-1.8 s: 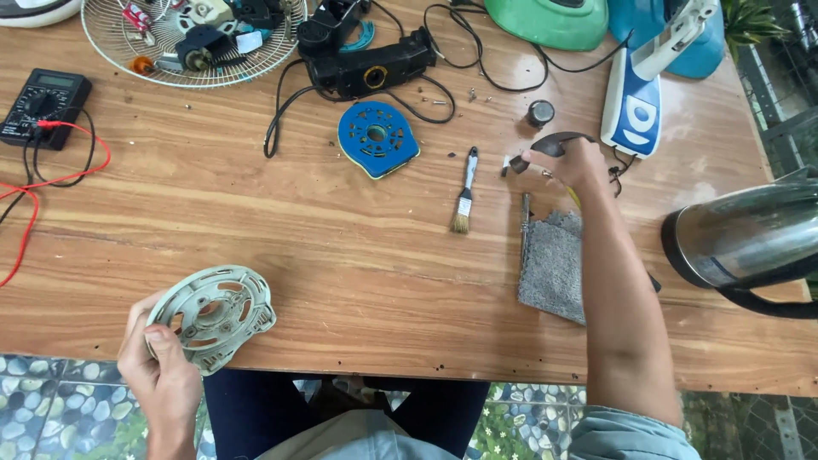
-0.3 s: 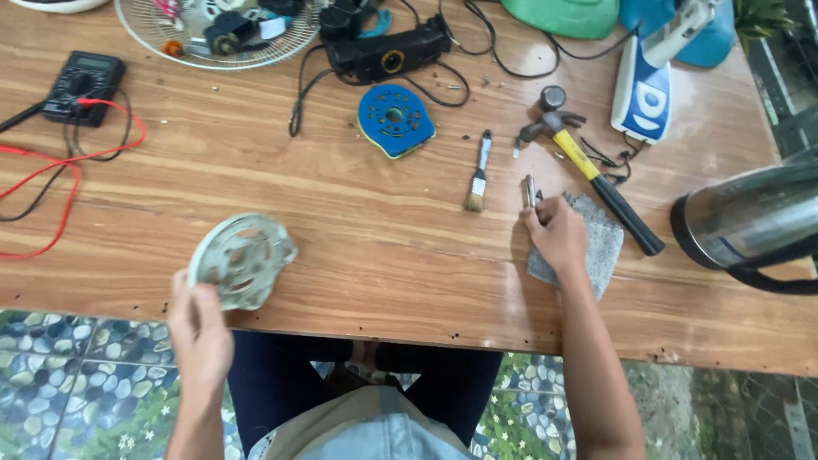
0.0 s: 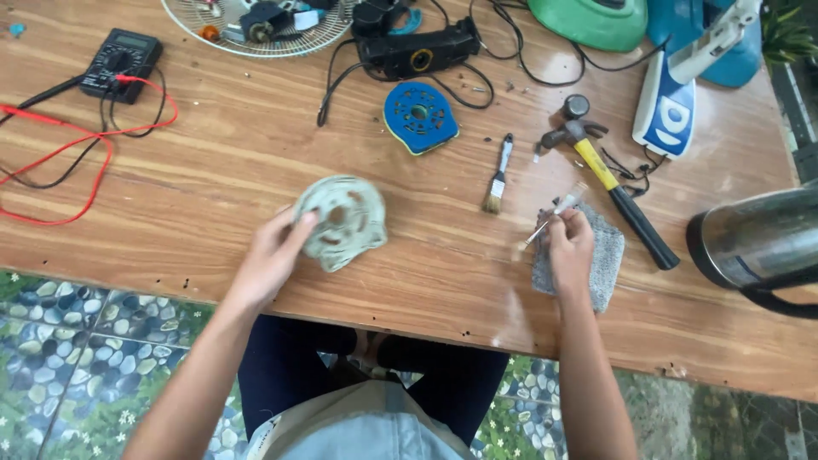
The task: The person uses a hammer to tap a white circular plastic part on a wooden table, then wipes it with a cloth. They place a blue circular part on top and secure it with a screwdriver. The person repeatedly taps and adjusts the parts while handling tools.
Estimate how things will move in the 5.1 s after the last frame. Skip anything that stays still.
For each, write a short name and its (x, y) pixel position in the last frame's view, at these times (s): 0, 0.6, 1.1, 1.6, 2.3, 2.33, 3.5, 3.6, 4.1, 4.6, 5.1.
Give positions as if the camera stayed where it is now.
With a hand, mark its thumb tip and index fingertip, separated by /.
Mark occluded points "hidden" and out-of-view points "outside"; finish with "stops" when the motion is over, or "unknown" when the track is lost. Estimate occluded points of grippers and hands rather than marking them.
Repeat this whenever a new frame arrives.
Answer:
white round plastic motor cover: (340, 221) (390, 144) (396, 144) (394, 126) (572, 208) (527, 194) (564, 132) (552, 139) (544, 135) (547, 118) (569, 136)
small clear-handled screwdriver: (551, 218) (462, 162) (443, 164) (432, 156) hidden hidden (532, 162) (533, 162) (536, 159) stops
left hand: (314, 213)/(325, 202) (376, 128)/(373, 119) (381, 137)/(381, 126) (387, 144)/(387, 126) (370, 133)/(372, 97) (368, 133)/(370, 97) (361, 130)/(362, 98) (362, 131)/(363, 99) (364, 133)/(366, 103) (362, 131)/(367, 103) (403, 140)/(388, 106)
right hand: (552, 222)/(549, 217) (432, 155)/(449, 148) (454, 163)/(440, 157) (440, 167)/(438, 154) (521, 201)/(500, 197) (521, 200)/(500, 197) (526, 175)/(503, 195) (532, 175)/(514, 197) (532, 166)/(508, 189) (536, 165)/(512, 188) (538, 159)/(511, 177)

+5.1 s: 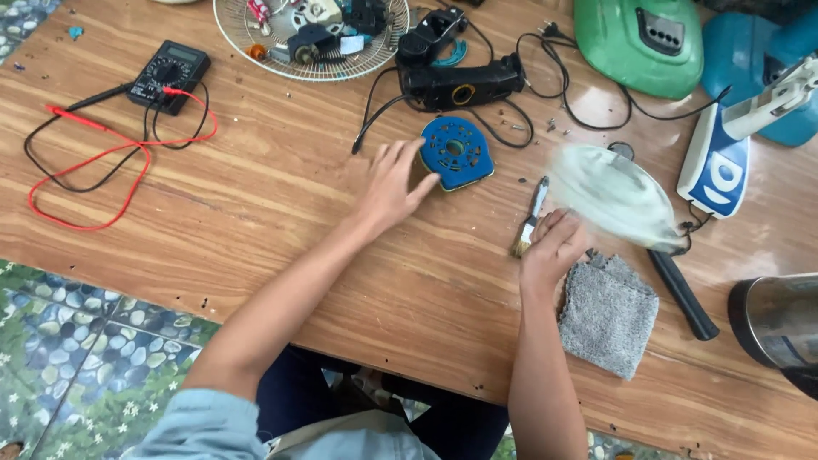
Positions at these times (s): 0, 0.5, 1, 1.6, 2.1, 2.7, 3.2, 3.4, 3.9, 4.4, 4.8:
white round plastic motor cover: (616, 197) (616, 180) (563, 186) (545, 160) (581, 172) (515, 192) (524, 184) (539, 172) (543, 176) (543, 178) (532, 178)
blue and green round plastic cover: (456, 151) (458, 150) (449, 160) (545, 114) (551, 125) (521, 137) (505, 131) (514, 140) (538, 142) stops
small clear-handled screwdriver: (576, 206) (572, 202) (553, 199) (531, 194) (541, 192) (528, 215) (534, 214) (538, 199) stops
left hand: (437, 179)/(425, 143) (453, 192)/(428, 116) (438, 165)/(419, 133) (495, 139)/(515, 114) (502, 144)/(519, 117) (493, 147)/(506, 121) (498, 143)/(497, 122) (504, 157)/(507, 137) (519, 165)/(528, 144) (520, 167)/(526, 142) (530, 220)/(527, 129)
right hand: (580, 217)/(547, 230) (565, 217)/(535, 239) (547, 222)/(538, 224) (532, 212)/(510, 230) (541, 210)/(517, 230) (531, 218)/(510, 234) (535, 221)/(516, 236) (535, 220)/(517, 236) (536, 219)/(516, 235) (533, 210)/(515, 227) (529, 217)/(511, 230)

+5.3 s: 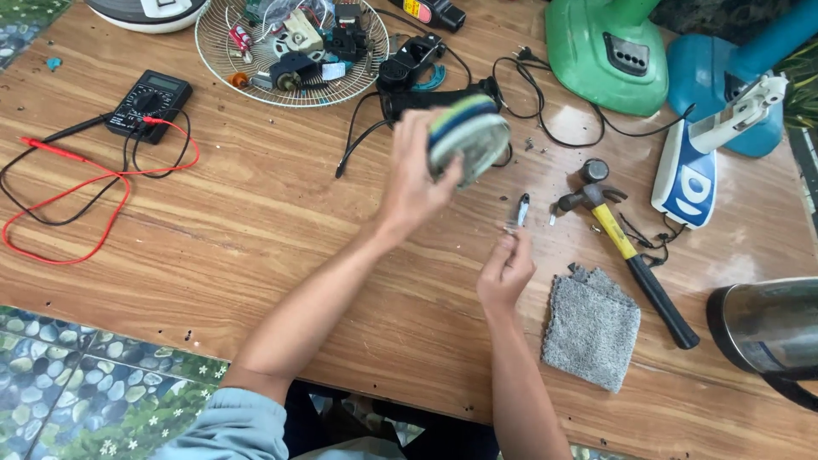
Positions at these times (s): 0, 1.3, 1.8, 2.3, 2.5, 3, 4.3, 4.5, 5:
white round plastic motor cover: (470, 148) (490, 222) (475, 226) (481, 226) (473, 226) (456, 232) (421, 210) (421, 213) (444, 215)
blue and green round plastic cover: (459, 119) (496, 177) (482, 184) (489, 182) (480, 186) (457, 202) (403, 179) (408, 192) (433, 185)
small clear-handled screwdriver: (509, 229) (548, 236) (528, 230) (534, 233) (530, 233) (527, 238) (442, 233) (437, 237) (455, 226)
left hand: (460, 161)/(451, 115) (493, 215)/(491, 171) (475, 221)/(470, 191) (481, 218)/(475, 187) (469, 222)/(470, 188) (439, 231)/(450, 191) (400, 207)/(389, 176) (408, 213)/(405, 189) (424, 232)/(410, 179)
right hand: (510, 238)/(498, 231) (527, 225)/(523, 217) (485, 224)/(489, 218) (494, 223)/(500, 214) (483, 224)/(500, 209) (514, 226)/(511, 210) (443, 254)/(438, 248) (440, 253)/(431, 247) (461, 240)/(447, 239)

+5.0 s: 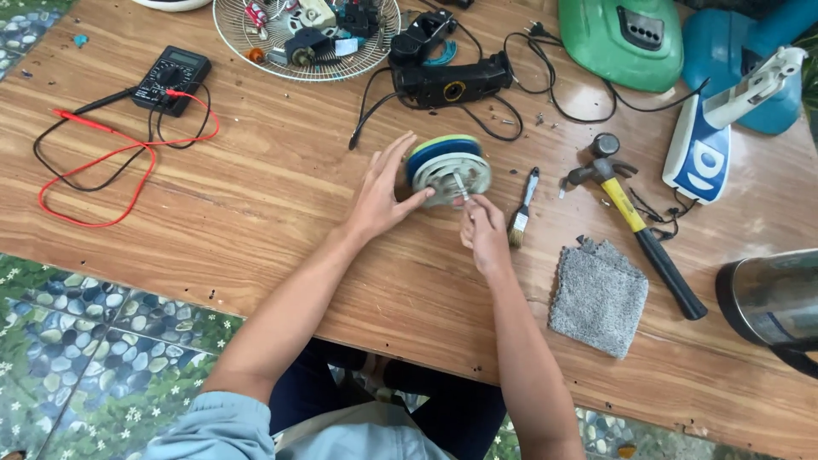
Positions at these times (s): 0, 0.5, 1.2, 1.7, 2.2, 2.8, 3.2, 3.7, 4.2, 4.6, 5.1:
white round plastic motor cover: (452, 179) (522, 208) (532, 205) (523, 232) (512, 214) (509, 212) (515, 211) (513, 230) (527, 218) (534, 216) (513, 185)
blue and green round plastic cover: (442, 149) (525, 164) (541, 166) (518, 188) (523, 184) (513, 177) (512, 178) (517, 186) (523, 182) (552, 174) (515, 149)
left hand: (432, 192)/(419, 138) (427, 192)/(417, 140) (422, 182)/(412, 138) (417, 177)/(406, 136) (414, 176)/(411, 142) (454, 227)/(455, 220) (455, 213)/(458, 192) (453, 216)/(454, 206) (427, 191)/(432, 167) (421, 186)/(422, 152) (402, 171)/(406, 142)
right hand: (469, 204)/(455, 203) (525, 206)/(512, 210) (520, 215)/(539, 205) (514, 209)/(531, 196) (507, 209)/(522, 193) (501, 212)/(495, 205) (505, 209)/(491, 219) (507, 214)/(497, 217) (523, 199)/(510, 209) (520, 207)/(508, 233) (508, 196)/(501, 225)

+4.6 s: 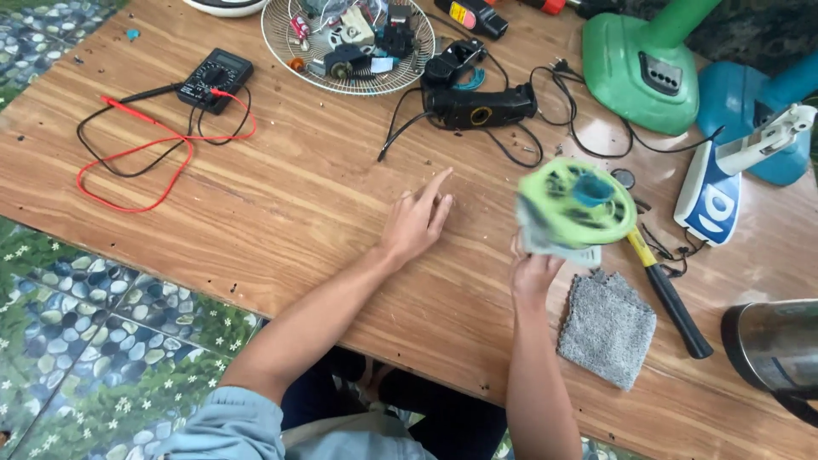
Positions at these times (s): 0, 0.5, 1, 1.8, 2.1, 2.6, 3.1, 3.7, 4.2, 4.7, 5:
white round plastic motor cover: (555, 240) (537, 209) (517, 217) (521, 229) (512, 221) (492, 220) (486, 220) (486, 215) (488, 214) (482, 207) (480, 203)
blue and green round plastic cover: (576, 202) (542, 174) (507, 186) (495, 207) (485, 202) (461, 213) (467, 207) (469, 203) (465, 203) stops
small clear-handled screwdriver: hidden hidden hidden hidden (522, 243) (512, 245) (503, 239) (497, 240) (502, 238) (488, 238) (481, 238)
left hand: (449, 201)/(453, 169) (434, 185)/(440, 158) (408, 174)/(422, 152) (410, 177)/(435, 151) (436, 183)/(455, 162) (453, 200)/(448, 202) (451, 197)/(459, 194) (468, 229)/(466, 192) (465, 235)/(463, 190) (464, 241)/(462, 189) (466, 241)/(459, 178)
right hand: (542, 230)/(528, 254) (531, 219)/(522, 246) (521, 228)/(512, 213) (519, 229)/(513, 215) (511, 234)/(510, 245) (494, 238)/(490, 235) (489, 231)/(491, 211) (484, 229)/(486, 204) (496, 225)/(486, 207) (475, 232)/(483, 201) (468, 227)/(482, 193)

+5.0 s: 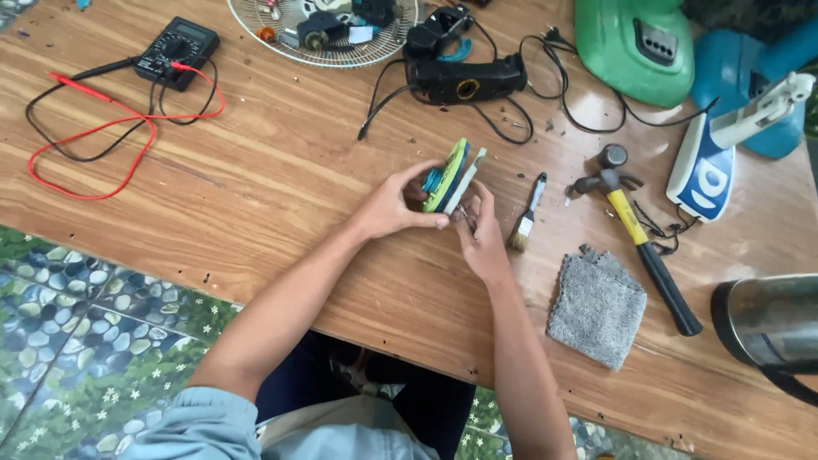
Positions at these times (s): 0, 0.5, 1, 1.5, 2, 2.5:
white round plastic motor cover: (464, 181) (441, 159) (442, 169) (439, 171) (439, 165) (435, 164)
blue and green round plastic cover: (445, 178) (414, 137) (400, 163) (401, 166) (406, 167) (445, 192)
small clear-handled screwdriver: (467, 218) (479, 200) (494, 189) (487, 176) (481, 185) (477, 194)
left hand: (450, 223)/(442, 156) (420, 173)/(407, 141) (422, 176)/(404, 149) (433, 176)/(402, 154) (433, 179)/(405, 148) (432, 176)/(400, 140)
right hand: (453, 208)/(466, 171) (485, 207)/(484, 190) (485, 199)/(502, 184) (469, 203)/(490, 175) (464, 202)/(489, 177) (475, 200)/(494, 186)

